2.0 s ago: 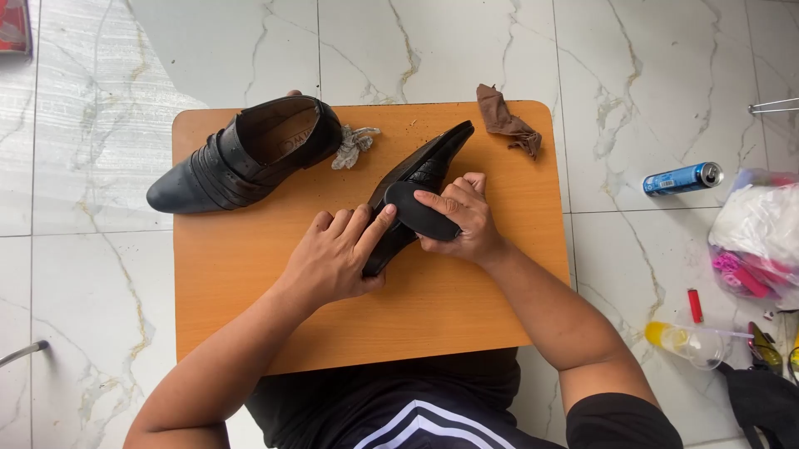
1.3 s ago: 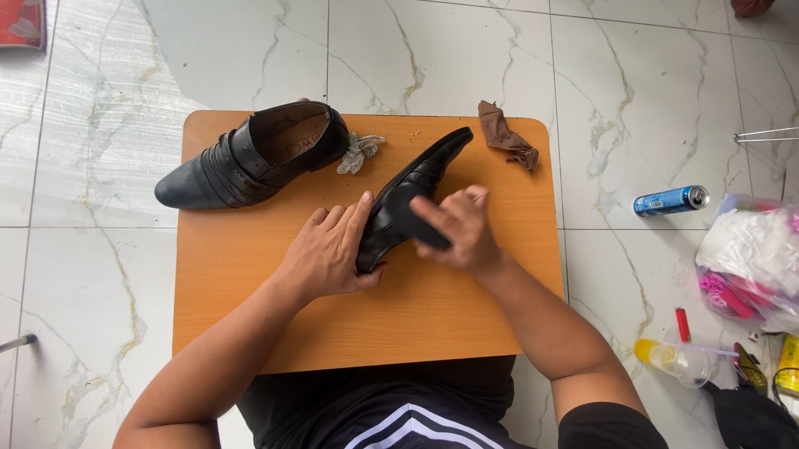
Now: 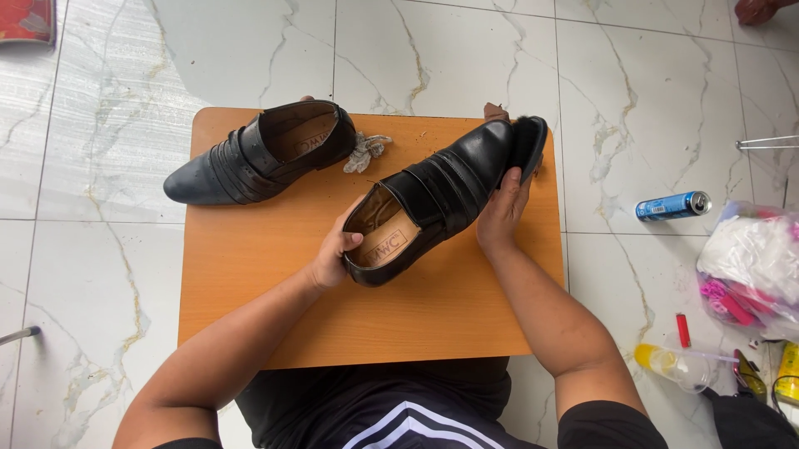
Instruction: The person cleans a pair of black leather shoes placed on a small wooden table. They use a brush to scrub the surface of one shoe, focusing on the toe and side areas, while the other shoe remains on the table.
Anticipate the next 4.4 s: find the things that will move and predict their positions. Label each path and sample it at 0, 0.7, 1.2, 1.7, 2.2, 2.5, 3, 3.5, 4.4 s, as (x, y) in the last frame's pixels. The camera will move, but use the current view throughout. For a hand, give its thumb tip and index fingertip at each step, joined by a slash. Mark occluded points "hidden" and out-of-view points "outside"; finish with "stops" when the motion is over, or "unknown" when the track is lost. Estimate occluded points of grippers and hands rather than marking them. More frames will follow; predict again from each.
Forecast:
black leather shoe: (431, 200) (399, 181) (404, 186) (402, 192) (386, 191) (390, 198) (395, 188) (397, 196) (397, 198)
black oval shoe brush: (527, 148) (469, 173) (480, 151) (470, 155) (464, 147) (456, 153) (449, 154) (451, 154) (456, 149)
left hand: (365, 237)/(382, 189) (348, 192)/(365, 199) (349, 195)/(368, 200) (353, 203)/(365, 212) (337, 196)/(362, 189) (358, 223)/(362, 176) (349, 222)/(369, 188) (346, 221)/(370, 196) (346, 228)/(372, 193)
right hand: (516, 170)/(518, 140) (460, 190)/(483, 151) (475, 168)/(493, 131) (461, 171)/(480, 135) (462, 166)/(475, 130) (454, 163)/(469, 132) (450, 167)/(460, 132) (450, 168)/(462, 134) (455, 164)/(467, 129)

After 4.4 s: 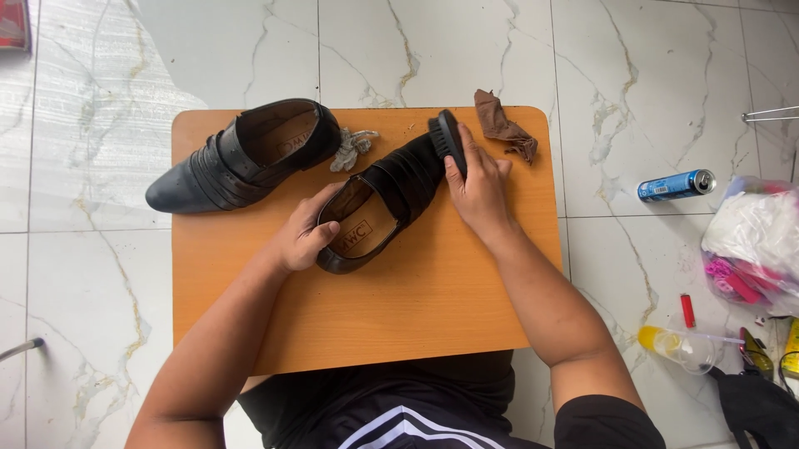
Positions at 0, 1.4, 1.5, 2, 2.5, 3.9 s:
black oval shoe brush: (448, 142) (428, 183) (442, 158) (436, 154) (418, 182) (412, 189)
right hand: (448, 158)/(459, 121) (423, 197)/(427, 155) (440, 172)/(448, 135) (435, 173)/(445, 134) (414, 197)/(420, 157) (409, 210)/(414, 165)

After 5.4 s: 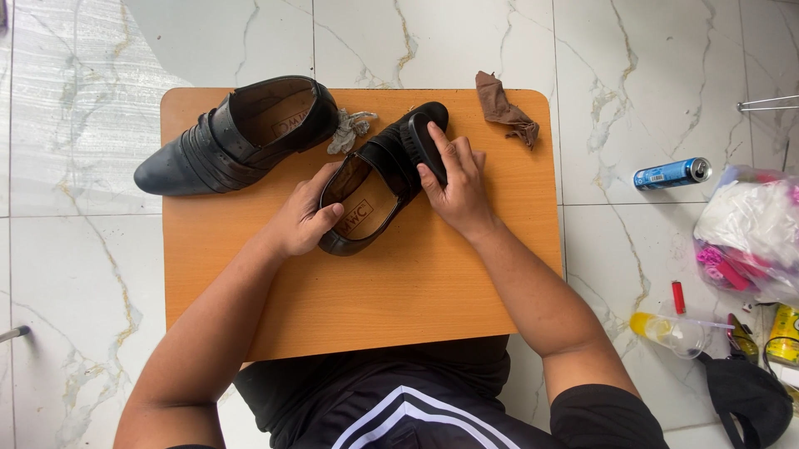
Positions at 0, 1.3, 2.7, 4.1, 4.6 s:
black leather shoe: (380, 178) (379, 178) (384, 173) (402, 169) (407, 174)
black oval shoe brush: (424, 148) (420, 155) (445, 127) (413, 212) (395, 236)
left hand: (341, 212)/(361, 174) (342, 215)/(361, 178) (345, 228)/(361, 174) (365, 241)/(379, 181) (375, 252)/(379, 198)
right hand: (419, 165)/(430, 124) (416, 176)/(423, 140) (441, 145)/(456, 117) (412, 236)/(414, 200) (393, 263)/(390, 223)

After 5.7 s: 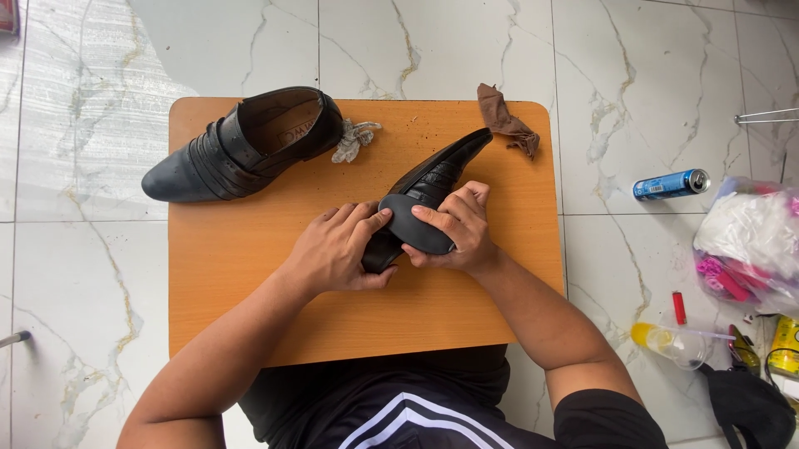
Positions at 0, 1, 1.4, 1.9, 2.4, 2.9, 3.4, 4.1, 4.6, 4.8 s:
black leather shoe: (422, 193) (391, 193) (379, 181) (380, 171) (392, 174) (399, 167) stops
black oval shoe brush: (416, 223) (468, 139) (451, 155) (416, 190) (379, 264) (372, 258) (377, 241) (366, 264) (361, 264) (377, 249)
left hand: (392, 268)/(387, 208) (332, 223)/(350, 195) (314, 208)/(330, 189) (330, 202)/(343, 165) (332, 197)/(349, 185) (356, 201)/(364, 178) (356, 200)/(368, 173) (355, 196)/(371, 170) (359, 198)/(371, 176) (353, 189)/(371, 175)
right hand: (404, 242)/(411, 207) (463, 156)/(476, 122) (451, 177)/(465, 126) (408, 226)/(429, 162) (383, 279)/(373, 260) (377, 274)/(366, 254) (386, 265)/(380, 227) (375, 275)/(357, 261) (371, 277)/(352, 264) (387, 268)/(375, 250)

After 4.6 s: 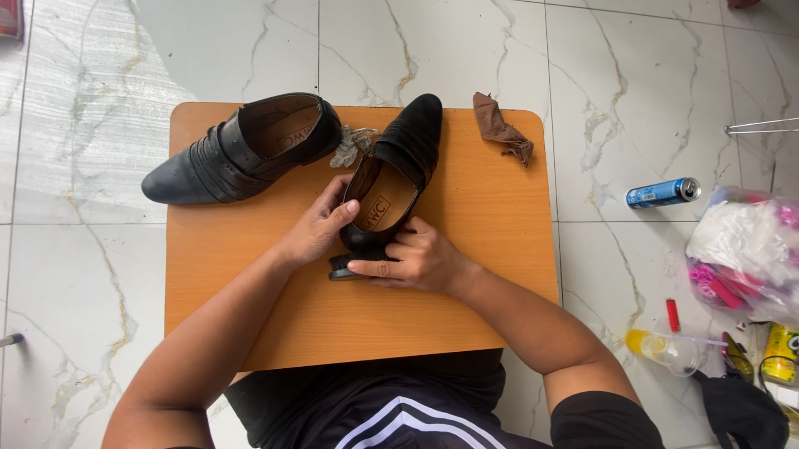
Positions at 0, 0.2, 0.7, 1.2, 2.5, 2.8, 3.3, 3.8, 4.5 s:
black oval shoe brush: (358, 266) (374, 251) (361, 265) (369, 257) (365, 258) (377, 254) (410, 205) (396, 250) (389, 244)
left hand: (356, 202)/(368, 181) (351, 193)/(369, 179) (353, 199)/(364, 176) (350, 199)/(365, 181) (349, 201)/(363, 186) (345, 199)/(355, 176) (326, 182)/(356, 186) (330, 189)/(357, 192) (329, 188)/(355, 184)
right hand: (368, 279)/(350, 266) (384, 270)/(372, 251) (369, 274)/(351, 267) (380, 271)/(365, 260) (380, 276)/(367, 249) (404, 248)/(383, 235) (415, 217)/(413, 184) (408, 257)/(394, 242) (187, 420)/outside

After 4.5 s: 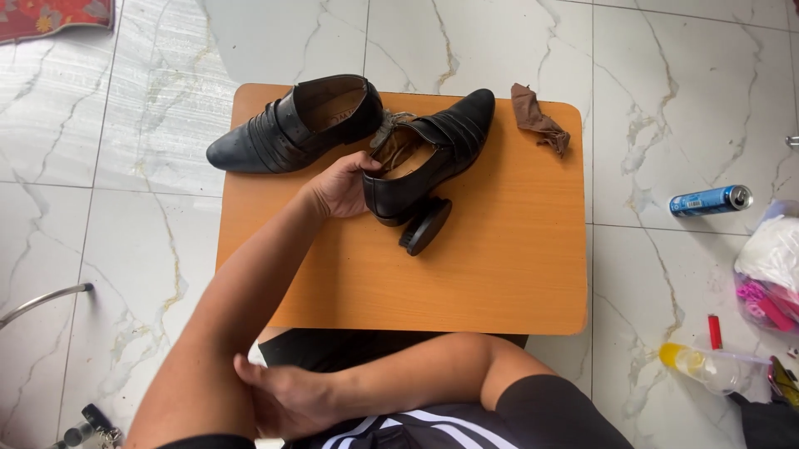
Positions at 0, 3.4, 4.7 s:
black leather shoe: (427, 156) (431, 157) (435, 174)
black oval shoe brush: (426, 224) (426, 224) (486, 148)
left hand: (374, 167)/(398, 165) (387, 166)/(405, 168) (402, 190)/(420, 148)

